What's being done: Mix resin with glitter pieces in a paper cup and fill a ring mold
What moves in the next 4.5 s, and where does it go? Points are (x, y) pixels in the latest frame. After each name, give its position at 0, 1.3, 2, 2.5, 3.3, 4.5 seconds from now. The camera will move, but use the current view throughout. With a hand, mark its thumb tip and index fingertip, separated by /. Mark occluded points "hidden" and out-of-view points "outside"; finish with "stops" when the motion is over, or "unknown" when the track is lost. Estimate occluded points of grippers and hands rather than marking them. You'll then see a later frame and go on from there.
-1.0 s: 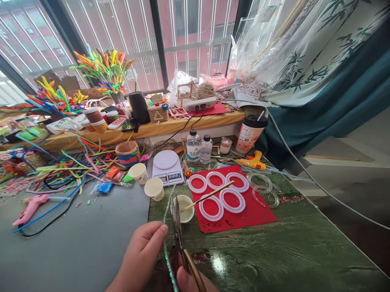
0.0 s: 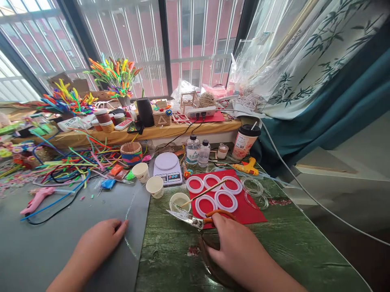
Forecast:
orange-handled scissors: (204, 225) (219, 225) (216, 224) (235, 243) (306, 233) (269, 219)
iridescent glitter strip: (126, 221) (132, 209) stops
wooden stirring stick: (204, 192) (204, 192) (204, 192) (204, 192) (204, 192) (198, 203)
left hand: (128, 220)/(120, 237) (173, 193)/(173, 197) (180, 195)/(173, 197) (168, 188)/(172, 191) (187, 209)/(174, 186) (188, 221)/(187, 199)
right hand: (207, 240)/(210, 231) (225, 240)/(228, 230) (224, 241)/(224, 229) (244, 260)/(235, 244) (293, 232)/(316, 254) (204, 198)/(197, 203)

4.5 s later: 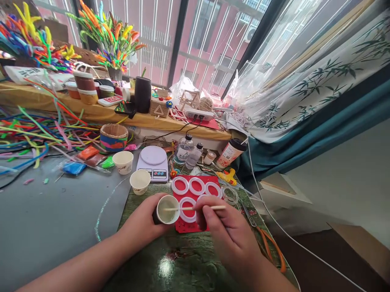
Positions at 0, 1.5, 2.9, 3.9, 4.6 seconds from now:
wooden stirring stick: (194, 208) (190, 201) (216, 206) (197, 205) (194, 206)
right hand: (206, 205)/(195, 209) (197, 197)/(189, 214) (219, 206)/(203, 215) (199, 205)/(194, 226) (197, 202)/(192, 219)

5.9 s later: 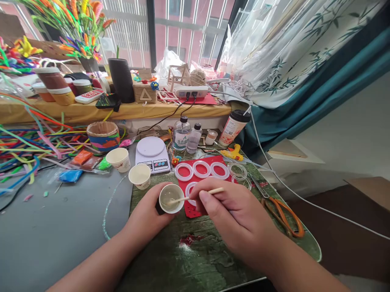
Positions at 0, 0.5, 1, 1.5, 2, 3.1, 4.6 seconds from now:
right hand: (204, 189)/(198, 207) (203, 186)/(196, 203) (202, 186)/(193, 201) (201, 184)/(191, 199) (199, 186)/(191, 202) (200, 192)/(189, 206) (201, 185)/(196, 205)

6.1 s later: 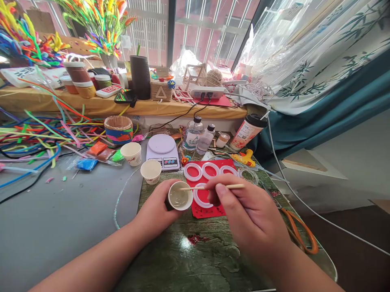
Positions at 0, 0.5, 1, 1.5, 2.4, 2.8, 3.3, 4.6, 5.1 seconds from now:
wooden stirring stick: (211, 187) (208, 196) (215, 186) (214, 188) (218, 184) (209, 188) (215, 188) stops

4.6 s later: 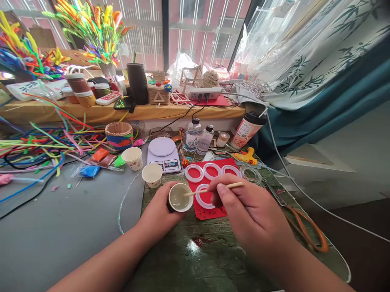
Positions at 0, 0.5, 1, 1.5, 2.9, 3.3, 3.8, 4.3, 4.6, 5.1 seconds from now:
wooden stirring stick: (213, 190) (213, 191) (225, 188) (237, 190) (233, 193) (243, 196) (221, 198) (216, 203) (217, 197) (221, 192)
right hand: (216, 187)/(206, 200) (215, 188)/(206, 202) (233, 186)/(217, 193) (243, 186)/(228, 194) (263, 189)/(253, 192) (267, 193)/(254, 195) (228, 199)/(214, 204) (227, 198)/(213, 206) (224, 198)/(209, 205) (225, 193)/(211, 201)

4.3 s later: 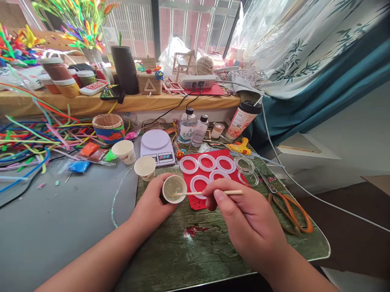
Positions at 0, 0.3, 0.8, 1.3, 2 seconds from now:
wooden stirring stick: (208, 193) (209, 187) (213, 182) (214, 185) (210, 190)
right hand: (219, 188)/(205, 196) (216, 188)/(201, 196) (218, 183)/(203, 191) (218, 181)/(202, 187) (217, 184)/(203, 195)

